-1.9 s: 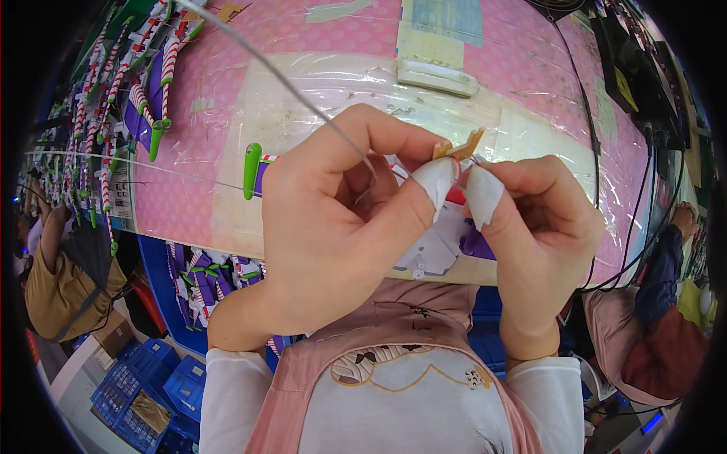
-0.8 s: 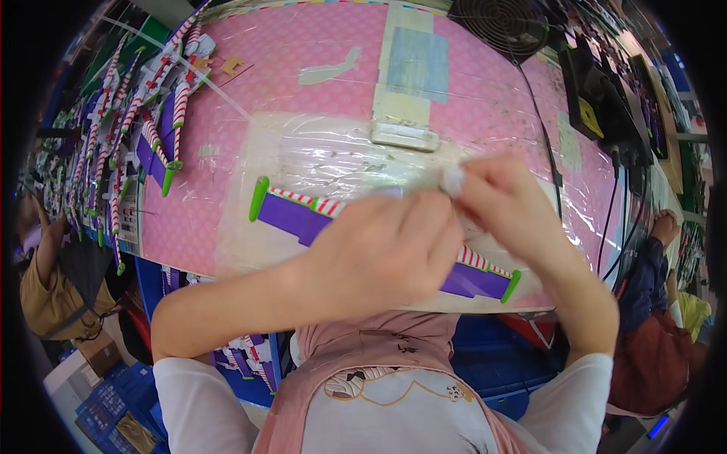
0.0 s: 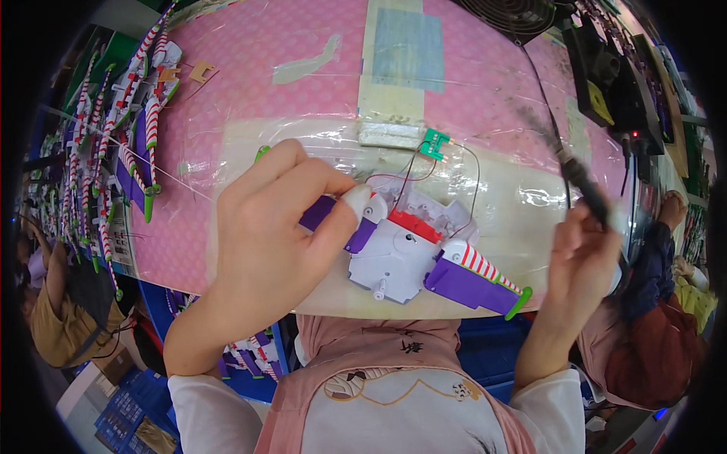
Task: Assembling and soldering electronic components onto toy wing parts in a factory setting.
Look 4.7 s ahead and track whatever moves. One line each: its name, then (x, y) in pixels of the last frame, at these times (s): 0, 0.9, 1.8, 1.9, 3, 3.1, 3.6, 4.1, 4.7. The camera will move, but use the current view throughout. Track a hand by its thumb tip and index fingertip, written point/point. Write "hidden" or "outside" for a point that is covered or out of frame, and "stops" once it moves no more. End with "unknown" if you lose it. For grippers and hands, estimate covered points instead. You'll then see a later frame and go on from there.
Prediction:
purple and white toy wing assembly: hidden hidden hidden hidden (121, 104) (121, 104) (121, 104) (122, 119) (400, 255)
black soldering iron: (582, 182) (527, 189) (647, 111) (631, 106) stops
silver solder wire: (193, 191) (198, 187) (209, 110) (211, 101) (248, 255) hidden hidden hidden hidden
left hand: (344, 198)/(339, 193) (349, 194)/(343, 184) (430, 147)/(431, 124) (403, 150)/(407, 125) (332, 256)/(326, 188) (338, 293)/(355, 268) (102, 168)/(106, 168) (145, 102)/(144, 93) (241, 291)/(257, 269)
right hand: (624, 209)/(601, 188) (570, 188)/(546, 191) (648, 96)/(637, 100) (562, 152)/(553, 140) (364, 221)/(355, 208) (595, 115)/(576, 96) (361, 217)/(368, 229) (312, 226)/(332, 236) (491, 306)/(466, 272)

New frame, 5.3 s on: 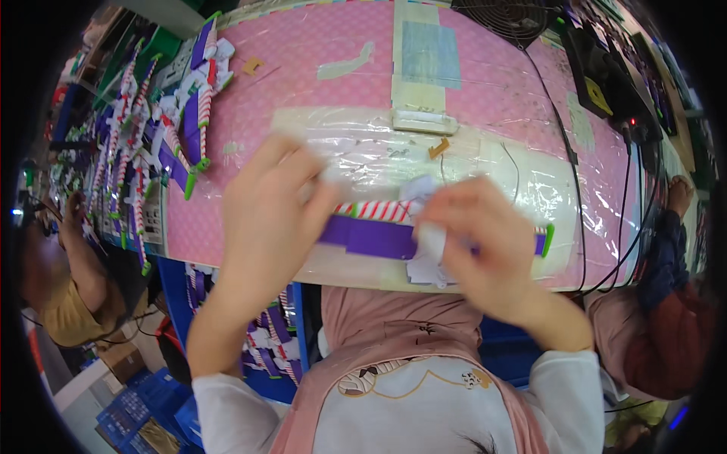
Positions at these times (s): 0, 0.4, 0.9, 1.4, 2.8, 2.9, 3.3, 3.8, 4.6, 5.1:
purple and white toy wing assembly: (432, 236) (490, 247) (428, 246) stops
silver solder wire: hidden hidden hidden (372, 154) (237, 156) (230, 183) (256, 167) (423, 151) (248, 226) (399, 189)
small green and tan circuit board: (438, 148) (525, 177) (464, 169) (393, 177) (415, 140) (415, 140) (415, 140) (415, 140) (422, 185) (419, 183)
left hand: (333, 168)/(316, 172) (425, 202)/(399, 203) (431, 177)/(428, 171) (369, 195)/(377, 169) (374, 218)/(389, 206) (364, 205)/(368, 192) (396, 224)/(409, 199) (418, 170)/(395, 174) (415, 195)/(421, 162) (384, 213)/(384, 188)
right hand: (434, 235)/(428, 214) (503, 250)/(501, 234) (449, 240)/(444, 227) (451, 190)/(440, 178) (440, 226)/(420, 210) (440, 226)/(425, 213) (438, 221)/(427, 211) (431, 242)/(423, 228) (454, 191)/(440, 182) (428, 211)/(425, 200)

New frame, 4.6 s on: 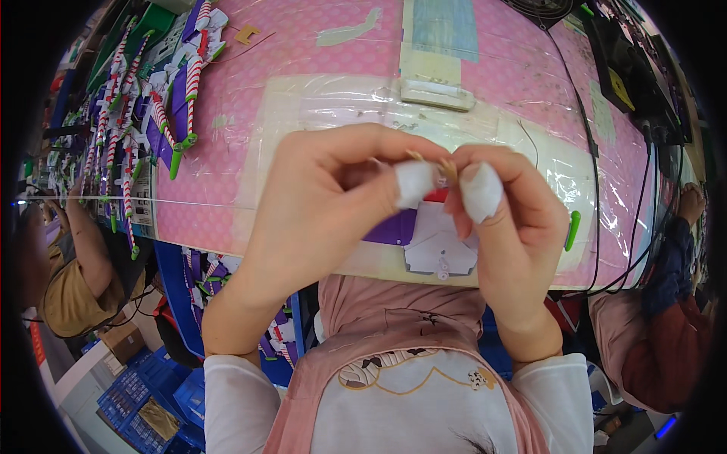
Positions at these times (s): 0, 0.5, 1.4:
silver solder wire: (233, 207) (411, 168) (425, 212)
left hand: (429, 176)/(437, 139) (391, 196)/(393, 166) (387, 212)/(396, 179)
right hand: (475, 175)/(459, 163) (442, 196)/(438, 182) (439, 198)/(443, 201)

